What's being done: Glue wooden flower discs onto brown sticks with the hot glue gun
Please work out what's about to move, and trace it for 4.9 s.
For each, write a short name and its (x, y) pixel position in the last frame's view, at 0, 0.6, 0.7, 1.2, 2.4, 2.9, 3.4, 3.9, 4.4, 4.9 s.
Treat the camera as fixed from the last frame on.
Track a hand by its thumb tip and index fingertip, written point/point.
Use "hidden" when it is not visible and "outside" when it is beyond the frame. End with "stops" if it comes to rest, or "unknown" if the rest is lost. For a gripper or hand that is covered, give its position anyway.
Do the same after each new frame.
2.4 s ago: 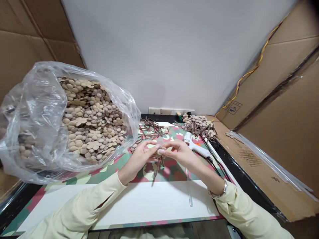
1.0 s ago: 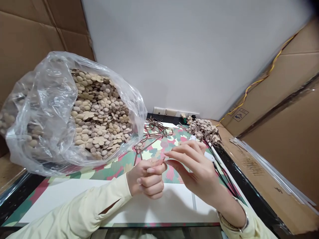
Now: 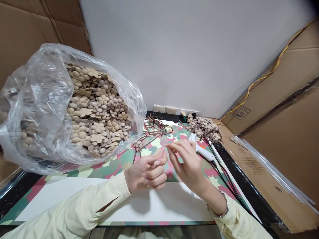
flower disc with brown stem: hidden (169, 157) (169, 157) (165, 143) stops
left hand: (165, 154)/(156, 167) (171, 159)/(172, 169) (172, 157)/(170, 168) (165, 150)/(164, 161) (161, 156)/(160, 157) (164, 158)/(164, 160) (167, 161)/(169, 160) (165, 159)/(166, 164) (160, 154)/(162, 157) (169, 153)/(167, 161)
right hand: (172, 150)/(167, 149) (177, 150)/(175, 140) (175, 151)/(174, 141) (172, 151)/(170, 143) (169, 149)/(171, 144) (172, 148)/(174, 142) (172, 149)/(172, 142) stops

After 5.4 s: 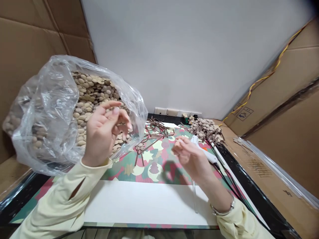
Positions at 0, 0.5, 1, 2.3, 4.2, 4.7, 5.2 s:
white hot glue gun: (202, 150) (202, 150) (198, 149) (194, 145) hidden (200, 135) (207, 134)
beige flower disc: hidden hidden hidden (150, 147) (174, 162) (174, 162) (171, 157)
left hand: (121, 112)/(123, 111) (92, 124)/(96, 128) (118, 130)/(115, 129) (151, 143)/(149, 148) outside (150, 149)/(155, 146) (176, 154)/(170, 156)

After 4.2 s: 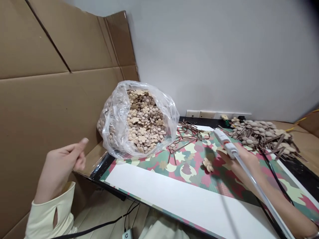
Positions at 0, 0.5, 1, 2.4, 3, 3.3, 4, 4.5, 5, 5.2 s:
white hot glue gun: hidden (246, 138) (261, 136) (217, 148) (216, 148) (217, 148) (217, 147) (221, 143) (216, 144) (217, 144)
beige flower disc: (208, 165) (208, 165) (205, 157) (191, 147) (190, 147) (190, 147) (190, 145) (189, 143) (190, 146) (190, 146)
left hand: (91, 147)/(89, 153) (182, 146)/(187, 144) (211, 156)/(203, 158) (191, 144)/(192, 148) (191, 143)/(193, 147) (191, 143)/(192, 146) stops

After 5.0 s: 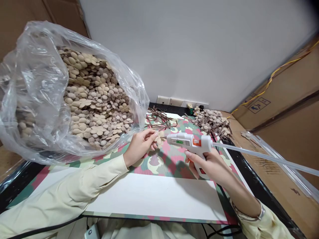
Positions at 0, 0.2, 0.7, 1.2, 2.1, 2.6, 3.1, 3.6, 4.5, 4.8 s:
white hot glue gun: (193, 144) (194, 144) (195, 144) (198, 139) (203, 138) stops
beige flower disc: (158, 139) (158, 139) (158, 136) (159, 135) (145, 124) (147, 125) (156, 131) (158, 135) (167, 152) (172, 154)
brown folded stem: hidden hidden hidden hidden hidden hidden (181, 118) (177, 129) (172, 142) (172, 140)
left hand: (159, 134)/(161, 137) (159, 134)/(160, 136) (159, 132)/(159, 135) (158, 131)/(159, 135) (144, 121)/(145, 121) (145, 123)/(146, 124) (152, 129)/(155, 129) (154, 131)/(157, 132) (168, 146)/(171, 150) (171, 148)/(173, 151)
right hand: (187, 152)/(198, 174) (187, 152)/(199, 175) (188, 153)/(198, 174) (191, 147)/(199, 161) unknown

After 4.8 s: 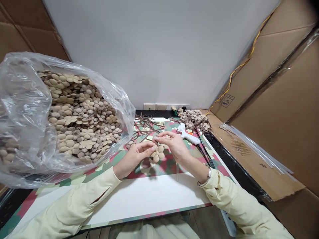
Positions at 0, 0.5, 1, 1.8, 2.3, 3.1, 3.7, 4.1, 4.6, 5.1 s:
beige flower disc: (158, 153) (158, 154) (159, 156) (159, 157) (155, 163) (149, 143) (151, 145) (151, 146) (150, 143) (149, 142)
brown folded stem: (157, 141) (156, 141) (157, 142) (157, 141) (160, 140) (157, 158) (158, 160) (159, 160) (154, 162) (154, 157)
left hand: (156, 148)/(159, 151) (158, 149)/(161, 151) (159, 151)/(160, 155) (158, 152)/(159, 155) (156, 155)/(157, 159) (149, 143)/(151, 143) (153, 146)/(153, 145) (153, 146)/(153, 146) (150, 144)/(150, 142) (148, 142)/(148, 140)
right hand: (156, 139)/(159, 139) (157, 140)/(156, 139) (158, 137)/(156, 141) (157, 143)/(157, 143) (162, 136)/(162, 137) (153, 150)/(161, 142) (154, 153)/(161, 144) stops

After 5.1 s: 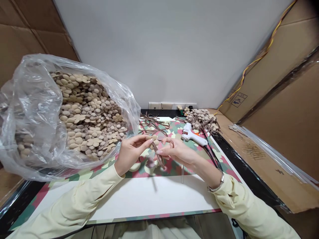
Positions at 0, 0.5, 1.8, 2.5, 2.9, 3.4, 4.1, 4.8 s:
beige flower disc: (154, 141) (153, 141) hidden (159, 148) (160, 150) (167, 151) (168, 148) (162, 149)
brown folded stem: (159, 157) (158, 155) hidden (154, 162) (157, 159) (163, 161) (162, 161) (159, 164)
right hand: (159, 152)/(164, 145) (162, 151)/(167, 145) (165, 141)/(162, 134) (163, 146)/(161, 149) (162, 149)/(161, 142) (166, 151)/(164, 139) (168, 149)/(165, 137) (164, 146)/(164, 133)

